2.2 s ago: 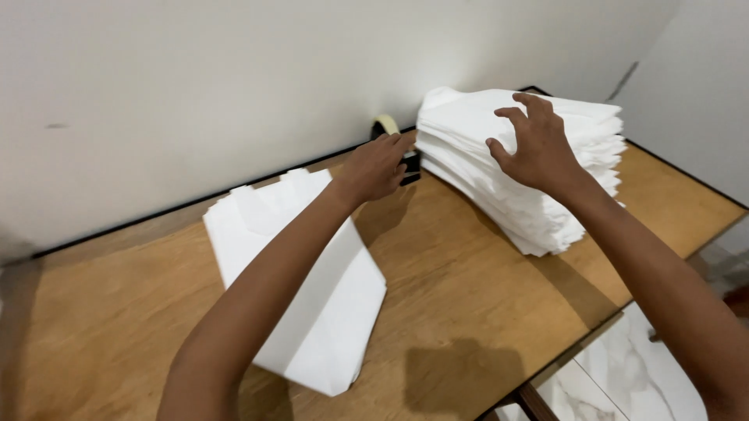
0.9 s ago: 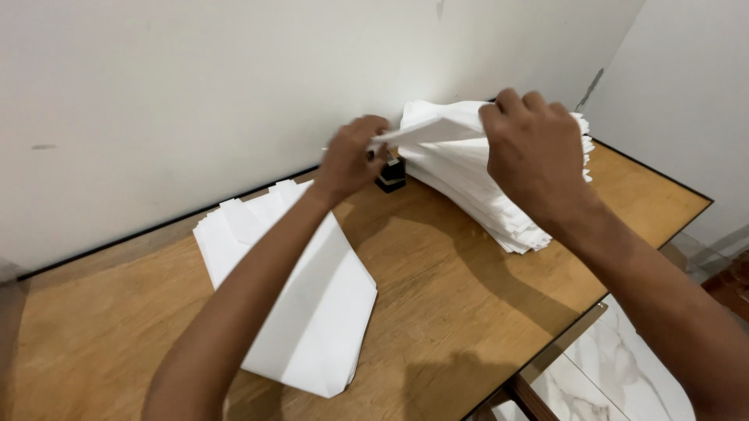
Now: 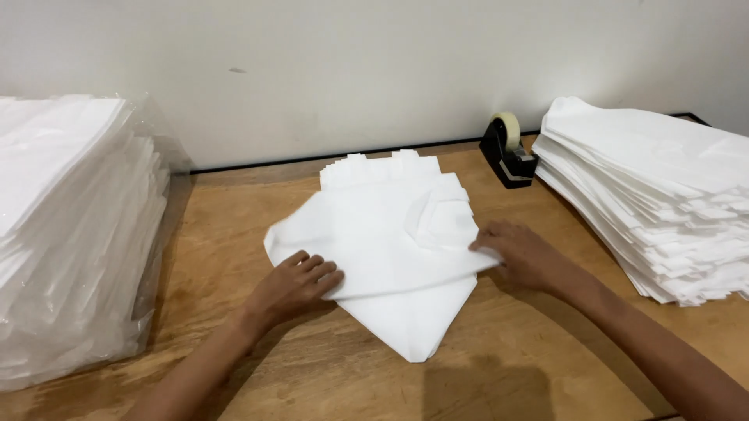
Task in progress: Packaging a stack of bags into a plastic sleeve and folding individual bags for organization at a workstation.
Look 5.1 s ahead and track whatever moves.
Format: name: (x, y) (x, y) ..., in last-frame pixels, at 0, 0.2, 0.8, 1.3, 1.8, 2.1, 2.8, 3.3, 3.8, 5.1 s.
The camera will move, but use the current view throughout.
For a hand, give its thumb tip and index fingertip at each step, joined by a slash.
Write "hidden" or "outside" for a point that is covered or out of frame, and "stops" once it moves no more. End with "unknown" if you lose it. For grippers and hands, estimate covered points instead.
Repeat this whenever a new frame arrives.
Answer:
white fabric bag: (377, 240) (385, 242) (390, 242) (396, 237) (395, 241) (404, 231) (404, 231) (404, 231) (404, 231) hidden
white fabric bag: (661, 146) (661, 146) (661, 146) (661, 146) (661, 146) (661, 146) (661, 146) (656, 157) (650, 153) (391, 243)
left hand: (335, 298)/(337, 277) (331, 286)/(330, 266) (308, 218)/(308, 198) (344, 298)/(342, 266) (340, 279)/(346, 280) (375, 243)/(373, 238) (568, 190)/(594, 145) (595, 181)/(621, 166) (629, 161)/(639, 157) (326, 231)/(318, 205)
right hand: (491, 268)/(480, 252) (499, 286)/(477, 255) (483, 206)/(479, 194) (414, 146)/(406, 139) (418, 159)/(414, 151) (484, 172)/(480, 169) (671, 199)/(713, 169) (668, 226)/(713, 201) (725, 221)/(731, 204) (490, 231)/(496, 218)

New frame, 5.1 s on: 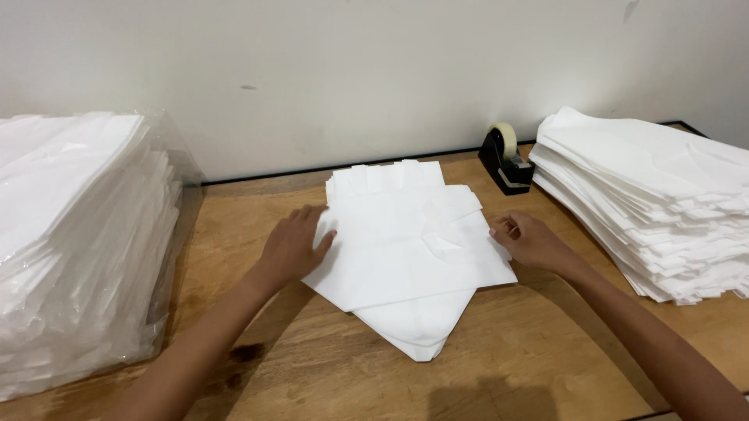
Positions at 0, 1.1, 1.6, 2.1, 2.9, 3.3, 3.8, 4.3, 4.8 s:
white fabric bag: (396, 248) (405, 246) (409, 248) (403, 246) (404, 250) (402, 242) (399, 239) (401, 238) (423, 223)
left hand: (334, 236)/(326, 212) (357, 294)/(358, 291) (346, 281)/(335, 242) (365, 321)/(336, 252) (363, 330)/(353, 273) (354, 316)/(351, 271) (351, 304)/(349, 267) (353, 302)/(350, 268) (362, 252)/(369, 225)
right hand: (491, 234)/(496, 222) (412, 152)/(393, 137) (439, 191)/(444, 182) (462, 303)/(463, 229) (471, 311)/(457, 260) (466, 297)/(456, 255) (464, 295)/(456, 255) (467, 280)/(457, 253) (501, 264)/(492, 243)

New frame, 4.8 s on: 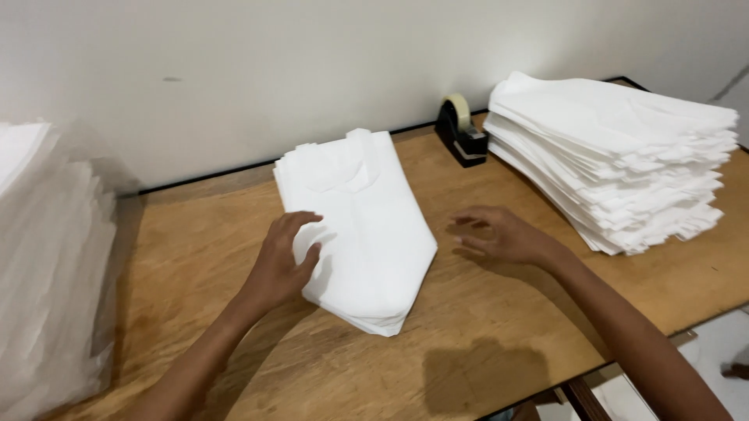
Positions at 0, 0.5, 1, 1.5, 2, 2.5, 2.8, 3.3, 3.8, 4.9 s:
white fabric bag: (609, 113) (609, 113) (607, 113) (574, 125) (415, 143) (334, 236) (338, 237) (343, 238) (337, 224) (361, 226)
left hand: (315, 248)/(320, 218) (489, 163)/(502, 146) (536, 155)/(559, 140) (517, 147)/(528, 137) (330, 160)/(337, 152) (301, 311)/(311, 278) (271, 252)/(268, 230) (265, 212)/(263, 204) (251, 238)/(248, 229) (292, 222)/(292, 214)
right hand: (460, 240)/(449, 219) (572, 170)/(581, 146) (589, 189)/(606, 156) (620, 158)/(596, 147) (518, 146)/(491, 144) (446, 253)/(432, 241) (450, 236)/(435, 214) (436, 228)/(444, 212) (430, 149)/(441, 133) (389, 133)/(397, 118)

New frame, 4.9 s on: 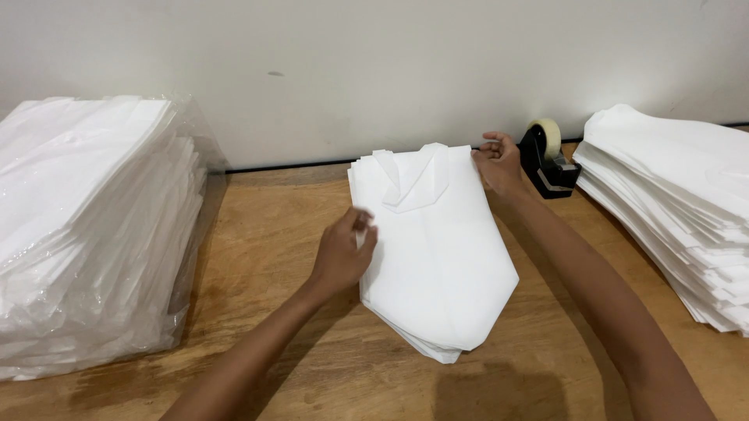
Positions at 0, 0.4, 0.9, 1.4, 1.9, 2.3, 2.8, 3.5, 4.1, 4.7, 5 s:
white fabric bag: (435, 243) (434, 241) (430, 237) (432, 238) (433, 238) (433, 241) (432, 240) (454, 236) stops
white fabric bag: (683, 159) (683, 159) (683, 159) (683, 159) (683, 159) (683, 159) (683, 159) (683, 159) (683, 159) outside (722, 169)
left hand: (373, 228)/(372, 220) (376, 184)/(369, 168) (365, 182)/(343, 174) (365, 195)/(347, 176) (367, 195)/(356, 172) (367, 196)/(356, 173) (366, 193)/(356, 173) (411, 156)/(425, 150) (634, 192)/(676, 162) (673, 199)/(689, 197) (617, 174)/(648, 151)
right hand: (474, 152)/(485, 138) (449, 183)/(467, 140) (462, 182)/(477, 167) (464, 192)/(487, 165) (465, 191)/(499, 151) (458, 207)/(476, 152) (465, 189)/(483, 171) (544, 171)/(535, 161) (739, 229)/outside outside outside

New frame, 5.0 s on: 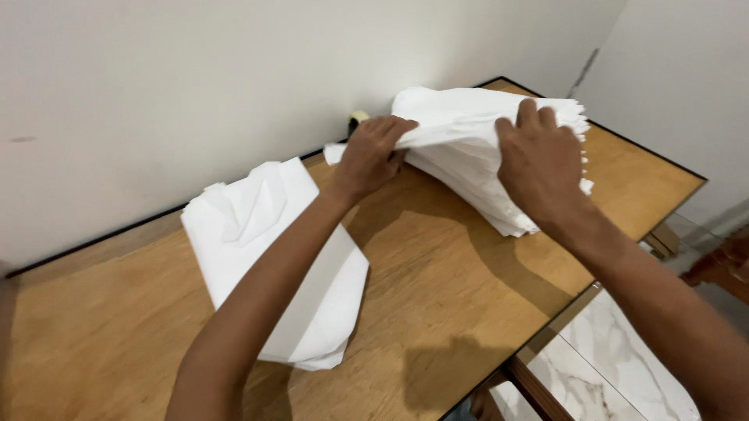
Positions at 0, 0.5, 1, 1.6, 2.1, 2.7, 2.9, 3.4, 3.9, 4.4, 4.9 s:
white fabric bag: (451, 130) (268, 174) (259, 268) (263, 270) (254, 264) (264, 270) (272, 262) stops
white fabric bag: hidden (475, 122) (475, 122) (475, 122) (475, 122) (475, 122) (475, 122) (475, 122) (490, 120) (473, 134) (402, 140)
left hand: (406, 149)/(417, 125) (190, 223)/(193, 209) (229, 364)/(236, 320) (162, 273)/(163, 258) (180, 352)/(163, 315) (212, 338)/(218, 330) (207, 308)/(215, 298) (363, 187)/(365, 171) (427, 169)/(454, 131) (432, 163)/(443, 156) (318, 162)/(329, 151)
right hand: (516, 147)/(512, 137) (377, 169)/(354, 158) (386, 267)/(345, 248) (364, 243)/(371, 220) (312, 144)/(312, 119) (286, 164)/(292, 146) (313, 194)/(321, 184) (427, 180)/(430, 168) (491, 176)/(511, 142) (516, 182)/(508, 174) (513, 127)/(483, 118)

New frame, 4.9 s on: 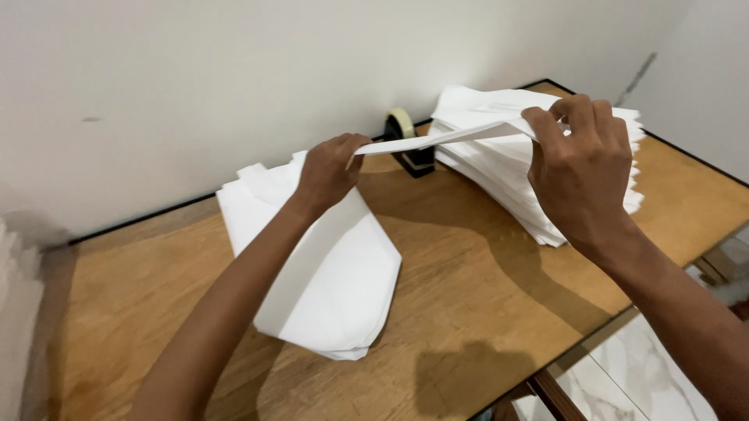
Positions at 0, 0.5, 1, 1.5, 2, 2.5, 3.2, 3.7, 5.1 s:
white fabric bag: (445, 138) (293, 211) (294, 251) (296, 248) (295, 242) (309, 249) (313, 245) stops
white fabric bag: (515, 109) (515, 109) (515, 109) (515, 109) (515, 109) (515, 109) (515, 109) (515, 109) (520, 125)
left hand: (357, 155)/(369, 145) (214, 247)/(227, 229) (243, 329)/(245, 280) (202, 256)/(202, 248) (211, 304)/(176, 270) (301, 329)/(304, 320) (290, 251)/(299, 246) (414, 158)/(422, 143) (458, 152)/(466, 136)
right hand: (566, 129)/(535, 118) (394, 193)/(384, 190) (427, 243)/(389, 234) (394, 227)/(402, 229) (372, 151)/(376, 125) (301, 140)/(302, 123) (380, 191)/(376, 178) (513, 165)/(508, 152) (593, 137)/(562, 121)

